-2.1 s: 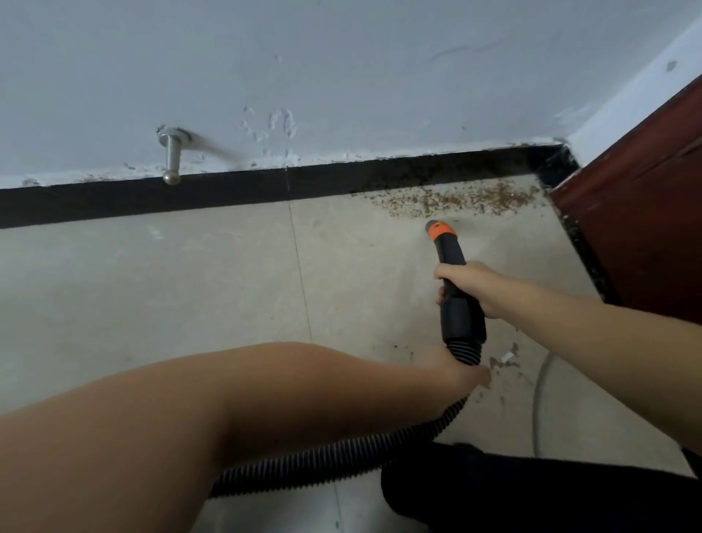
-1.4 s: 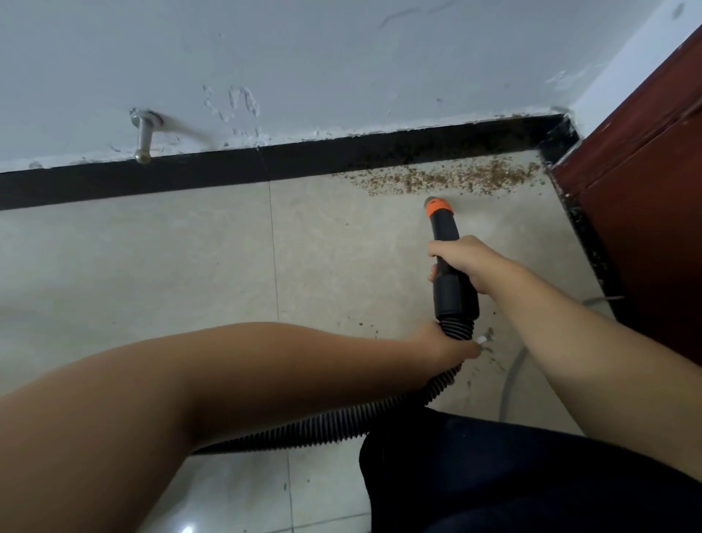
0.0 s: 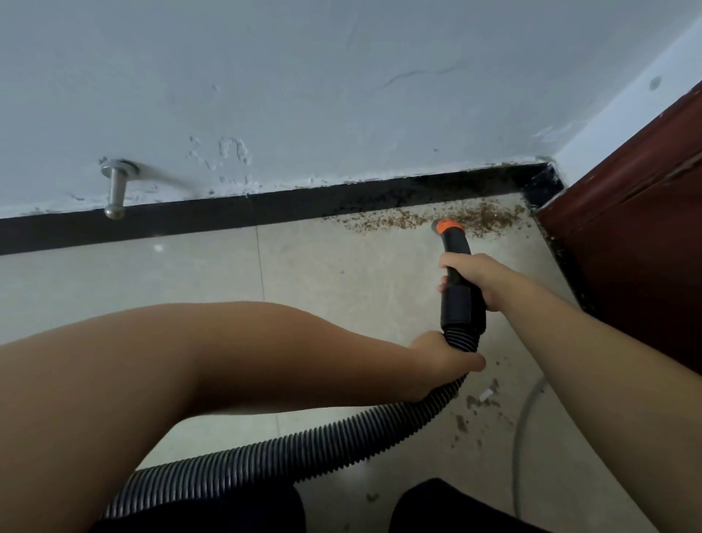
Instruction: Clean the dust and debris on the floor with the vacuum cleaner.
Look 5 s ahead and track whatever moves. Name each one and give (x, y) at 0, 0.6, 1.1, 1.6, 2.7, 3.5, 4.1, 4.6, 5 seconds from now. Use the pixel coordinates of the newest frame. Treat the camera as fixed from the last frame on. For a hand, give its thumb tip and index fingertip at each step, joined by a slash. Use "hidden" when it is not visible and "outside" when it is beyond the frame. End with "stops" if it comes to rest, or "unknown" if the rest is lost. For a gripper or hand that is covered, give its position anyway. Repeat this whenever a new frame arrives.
black ribbed vacuum hose with orange-collared handle: (462, 340) (430, 359) (443, 341) (450, 320) (405, 329) (427, 340) (496, 362) (500, 344) (520, 356)
left hand: (479, 365)/(464, 362) (445, 379)/(436, 387) (462, 368)/(447, 367) (467, 343)/(452, 343) (424, 352)/(409, 354) (443, 358)/(432, 365) (515, 390)/(498, 388) (524, 372)/(508, 372) (541, 383)/(527, 382)
right hand: (434, 268)/(441, 272) (386, 287)/(390, 288) (412, 271)/(417, 273) (422, 255)/(426, 255) (363, 263)/(368, 264) (391, 270)/(395, 271) (467, 286)/(476, 289) (482, 274)/(488, 275) (503, 279)/(509, 284)

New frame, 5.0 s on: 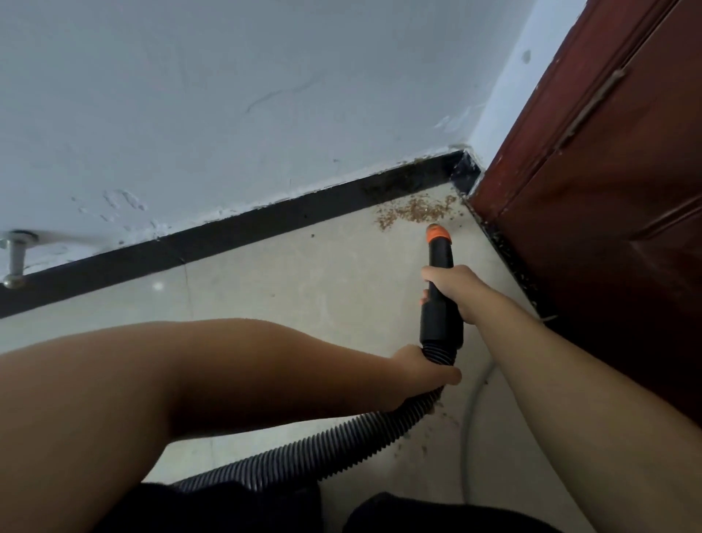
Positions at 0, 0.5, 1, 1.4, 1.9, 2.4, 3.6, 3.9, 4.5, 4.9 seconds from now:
black ribbed vacuum hose with orange-collared handle: (439, 354) (466, 338) (453, 341) (429, 360) (434, 355) (459, 325) (422, 345) (459, 334) (440, 320) (410, 337)
left hand: (454, 380)/(441, 381) (480, 359)/(468, 357) (469, 361)/(456, 360) (442, 377)/(433, 382) (445, 375)/(438, 379) (473, 344)/(460, 343) (438, 367)/(426, 367) (474, 356)/(461, 355) (456, 339)/(444, 337) (426, 357)/(415, 357)
right hand: (419, 277)/(426, 281) (447, 266)/(453, 269) (435, 268)/(439, 271) (398, 285)/(403, 286) (403, 283)/(408, 284) (438, 257)/(444, 261) (392, 274)/(397, 275) (437, 265)/(442, 267) (418, 254)/(424, 256) (381, 269)/(386, 270)

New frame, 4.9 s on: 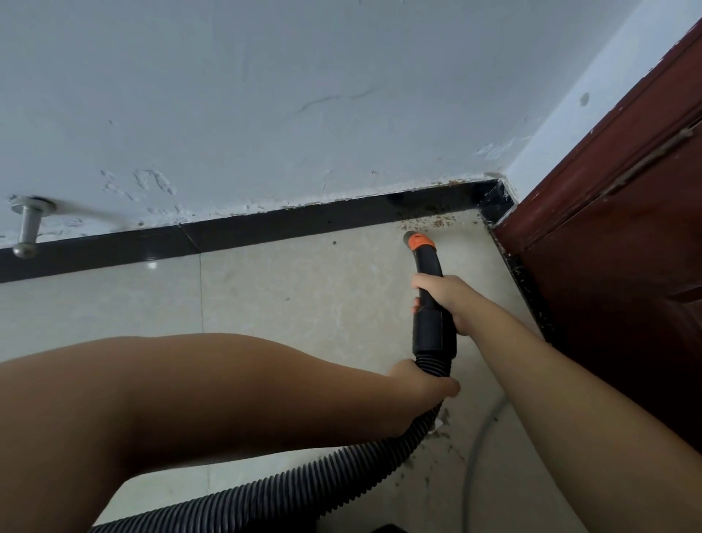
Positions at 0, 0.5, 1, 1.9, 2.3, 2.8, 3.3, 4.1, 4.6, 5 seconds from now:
black ribbed vacuum hose with orange-collared handle: (433, 365) (472, 363) (484, 336) (443, 358) (484, 336) (480, 366) (460, 326) (434, 364) (455, 351) (446, 331)
left hand: (451, 390)/(438, 387) (493, 387)/(479, 383) (506, 356)/(492, 355) (463, 379)/(454, 378) (502, 356)/(491, 354) (500, 383)/(490, 383) (476, 342)/(466, 339) (451, 384)/(442, 382) (469, 371)/(459, 365) (460, 353)/(447, 349)
right hand: (409, 289)/(414, 291) (449, 287)/(454, 291) (463, 266)/(469, 270) (414, 283)/(419, 284) (467, 268)/(473, 270) (468, 292)/(476, 295) (456, 258)/(462, 260) (412, 287)/(416, 287) (453, 270)/(460, 273) (449, 249)/(455, 253)

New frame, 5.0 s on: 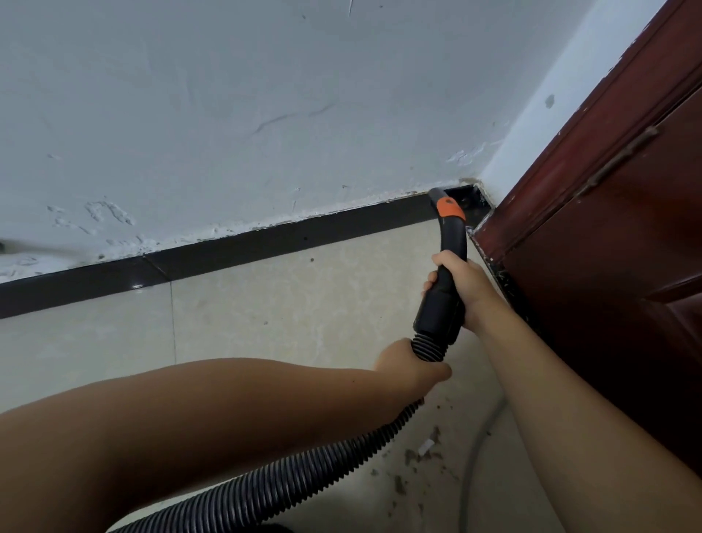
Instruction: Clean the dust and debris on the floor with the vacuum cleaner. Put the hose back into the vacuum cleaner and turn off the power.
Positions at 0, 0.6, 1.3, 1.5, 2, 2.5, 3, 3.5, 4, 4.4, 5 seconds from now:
black ribbed vacuum hose with orange-collared handle: (428, 347) (387, 397) (423, 396) (449, 389) hidden hidden hidden hidden hidden hidden hidden
left hand: (443, 371)/(430, 367) (404, 422)/(394, 421) (443, 424)/(432, 427) (480, 431)/(464, 421) unknown
right hand: (426, 261)/(433, 264) (357, 313)/(363, 313) (391, 299)/(397, 300) (422, 252)/(431, 251) unknown

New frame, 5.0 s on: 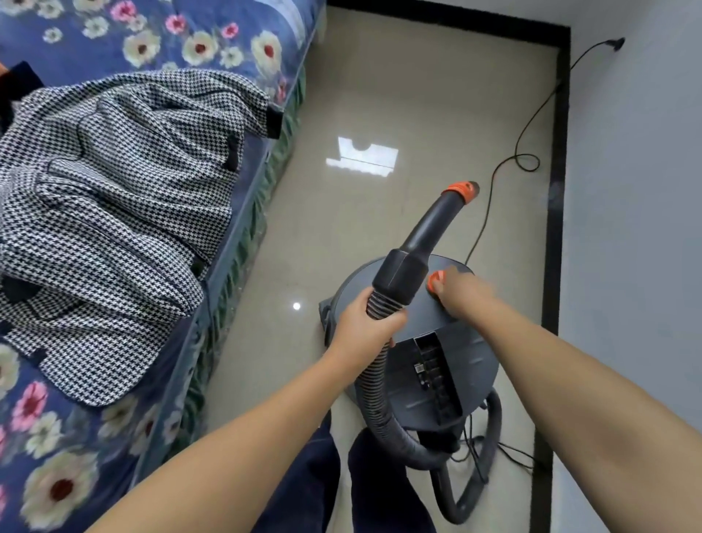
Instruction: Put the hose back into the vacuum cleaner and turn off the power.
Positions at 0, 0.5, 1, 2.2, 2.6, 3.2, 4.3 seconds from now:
black ribbed vacuum hose with orange-collared handle: (378, 330) (388, 336) (450, 393) outside outside (452, 98) (315, 445)
left hand: (403, 313)/(399, 306) (416, 320)/(409, 312) (538, 370)/(519, 365) unknown
right hand: (444, 284)/(452, 280) (455, 295)/(455, 280) (487, 491)/(465, 428) outside (523, 116)/(525, 125) (384, 152)/(384, 138) (464, 391)/(446, 401)

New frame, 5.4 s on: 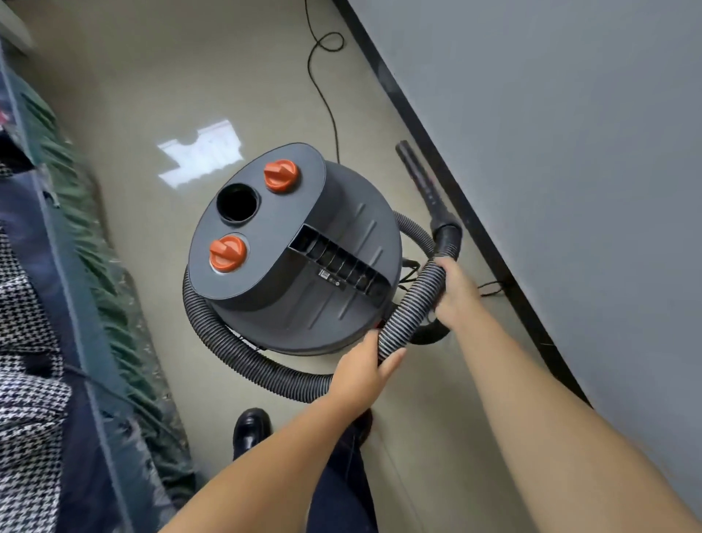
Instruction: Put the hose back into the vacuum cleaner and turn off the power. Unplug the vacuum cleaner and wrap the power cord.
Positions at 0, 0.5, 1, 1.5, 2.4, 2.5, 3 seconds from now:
black ribbed vacuum hose with orange-collared handle: (404, 321) (400, 313) (398, 322) (394, 316) outside outside hidden
left hand: (403, 349)/(387, 342) (395, 330)/(366, 341) (392, 330)/(352, 345) (359, 349)/(339, 346) outside outside outside
right hand: (426, 259)/(424, 266) (407, 268)/(413, 282) (411, 276)/(414, 295) (422, 282)/(430, 267) outside outside outside

